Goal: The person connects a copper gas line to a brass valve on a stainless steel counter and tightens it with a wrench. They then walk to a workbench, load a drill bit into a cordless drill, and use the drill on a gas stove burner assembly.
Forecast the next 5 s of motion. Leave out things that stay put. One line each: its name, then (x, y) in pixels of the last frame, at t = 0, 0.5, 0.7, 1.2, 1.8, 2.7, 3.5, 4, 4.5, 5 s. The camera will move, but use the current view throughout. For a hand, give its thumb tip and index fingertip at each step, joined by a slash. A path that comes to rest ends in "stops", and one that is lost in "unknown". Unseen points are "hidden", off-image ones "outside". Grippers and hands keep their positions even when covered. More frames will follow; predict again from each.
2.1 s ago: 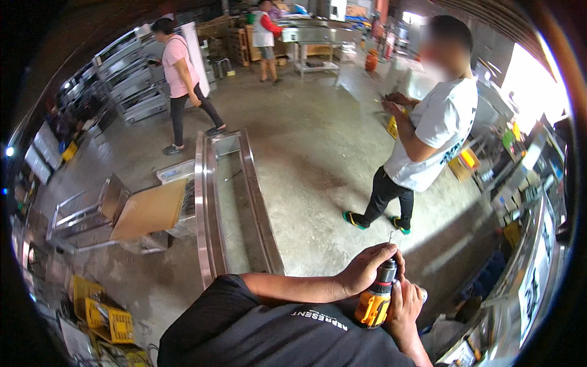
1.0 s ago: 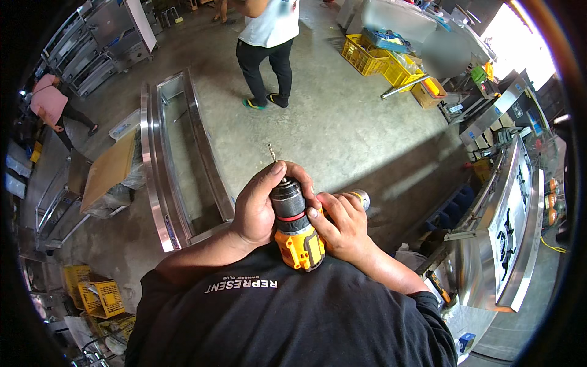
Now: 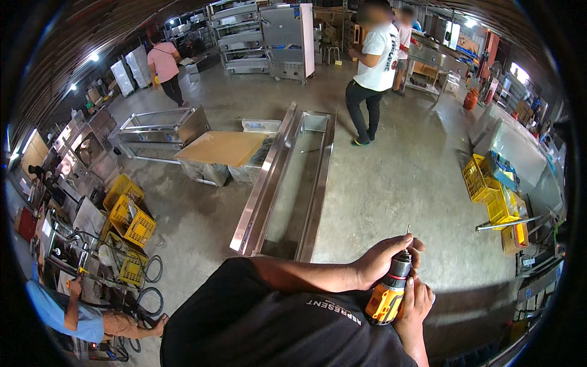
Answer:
yellow and black cordless drill: (387, 295) (385, 293) (384, 293) (380, 295) (376, 294) (376, 305) (381, 277) (446, 297) (494, 337) hidden
left hand: (408, 236)/(421, 250) (407, 235)/(412, 256) (408, 238)/(411, 257) (411, 265)/(405, 261) (403, 270)/(405, 264) (405, 274)/(405, 269) (405, 246)/(405, 246) (459, 258)/(465, 264) (510, 312)/(510, 314) unknown
right hand: (400, 295)/(409, 278) (398, 291)/(408, 273) (397, 290)/(408, 272) (392, 293)/(397, 274) (388, 302)/(393, 280) (388, 309)/(392, 287) (390, 283)/(399, 257) (419, 298)/(438, 290) (482, 333)/(492, 330) (500, 352)/(506, 354)

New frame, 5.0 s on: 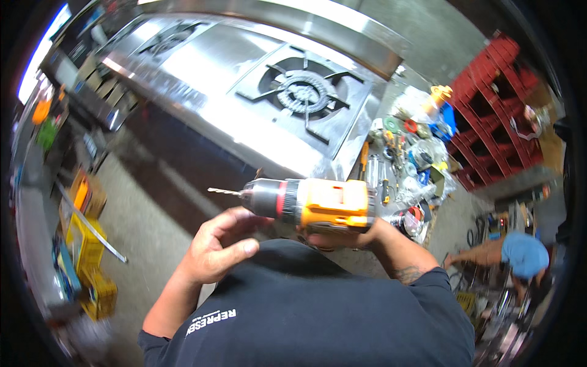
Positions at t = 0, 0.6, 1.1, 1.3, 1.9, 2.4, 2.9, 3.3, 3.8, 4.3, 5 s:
yellow and black cordless drill: (321, 206) (361, 32) (353, 41) (352, 47) (365, 57) (363, 54) (363, 54) (364, 54) (360, 54) (347, 50) (355, 44)
left hand: (254, 246)/(262, 212) (350, 31)/(357, 23) (356, 29)/(360, 32) (355, 29)/(358, 30) (352, 28)/(358, 28) (351, 25)/(357, 28) (351, 32)/(356, 30) (352, 34)/(356, 29) (347, 36)/(352, 27) (349, 38)/(354, 28) (352, 38)/(357, 26)
right hand: (309, 243)/(296, 215) (368, 57)/(366, 54) (353, 54)/(357, 57) (354, 54)/(357, 58) (352, 54)/(357, 57) (352, 54)/(355, 56) (348, 52)/(350, 55) (350, 54)/(353, 56) (349, 56)/(351, 59) (349, 58)/(354, 58) (360, 59)/(360, 59)

